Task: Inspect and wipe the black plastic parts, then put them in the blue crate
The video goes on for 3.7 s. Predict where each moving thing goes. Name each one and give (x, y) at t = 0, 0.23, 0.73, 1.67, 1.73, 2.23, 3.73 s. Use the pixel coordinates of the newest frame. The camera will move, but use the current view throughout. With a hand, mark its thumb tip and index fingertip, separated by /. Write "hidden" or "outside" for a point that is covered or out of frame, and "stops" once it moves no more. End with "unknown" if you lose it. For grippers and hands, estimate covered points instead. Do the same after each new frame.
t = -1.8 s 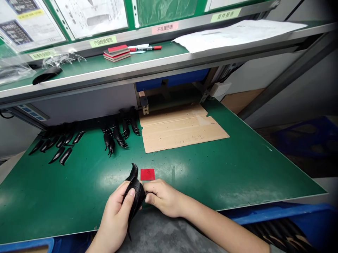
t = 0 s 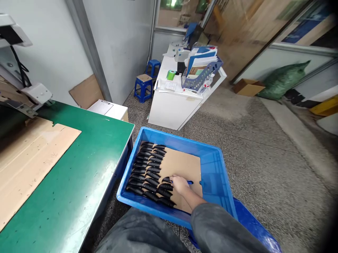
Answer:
blue-handled trimming knife: hidden (175, 178) outside outside outside outside outside

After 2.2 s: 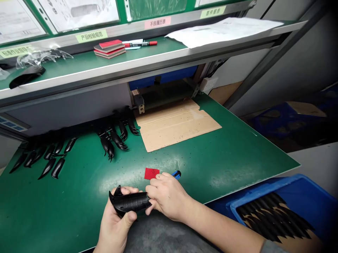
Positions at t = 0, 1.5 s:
curved black plastic parts: (131, 202) (125, 189)
left hand: (131, 209)/(126, 193) (124, 190)/(121, 180)
right hand: (142, 212)/(154, 197) (144, 211)/(148, 191)

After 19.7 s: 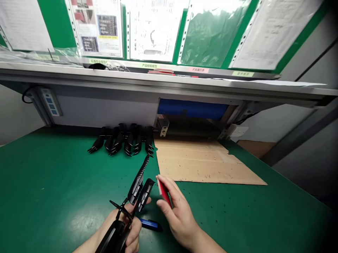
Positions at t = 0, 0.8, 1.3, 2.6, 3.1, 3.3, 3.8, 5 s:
red wiping pad: (165, 193) (155, 205) (145, 224) (168, 189) (161, 184) (165, 188) stops
black plastic sprue with molded parts: (126, 212) (124, 217) (122, 218) (122, 230) (144, 222) (151, 220) (145, 246) (103, 214)
curved black plastic part: hidden hidden hidden hidden hidden hidden (175, 240) (138, 202)
left hand: (136, 200)/(145, 214) (140, 212)/(133, 245) (142, 211)/(133, 242) (136, 206)/(139, 185) (149, 227)/(150, 181) (154, 226)/(154, 204) outside (92, 207)/(77, 226)
right hand: (161, 197)/(160, 176) (151, 218)/(140, 210) (153, 222)/(142, 218) (170, 202)/(165, 190) (157, 216)/(162, 215) (166, 217)/(161, 213) (176, 232)/(175, 234) (137, 217)/(133, 187)

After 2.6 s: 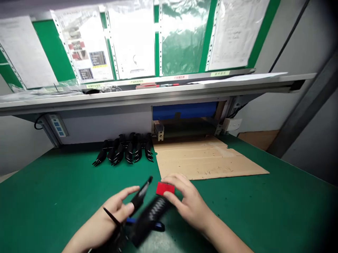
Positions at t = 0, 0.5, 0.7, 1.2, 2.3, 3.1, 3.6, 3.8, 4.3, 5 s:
blue-handled trimming knife: (148, 224) (148, 224) (148, 224) (148, 224) (148, 224) (148, 224) (148, 224) (148, 224) (149, 221) (150, 217)
black plastic sprue with molded parts: (123, 226) (144, 220) (151, 218) (143, 236) (106, 213) (113, 209) (106, 231) hidden hidden hidden
curved black plastic part: hidden hidden hidden (171, 232) (138, 203) (137, 195) stops
curved black plastic parts: hidden hidden hidden hidden outside (135, 227) (128, 230) (125, 230) (116, 233) outside
left hand: (134, 203)/(137, 187) (149, 224)/(148, 182) (153, 222)/(152, 204) (149, 241)/(132, 242) (96, 206)/(84, 225) (114, 221)/(115, 229) (105, 208)/(115, 213) (49, 188)/(61, 187) (112, 232)/(130, 222) (104, 246)/(119, 222)
right hand: (162, 196)/(159, 188) (156, 213)/(159, 211) (166, 215)/(161, 211) (172, 225)/(171, 226) (139, 218)/(133, 190) (145, 227)/(138, 207) unknown

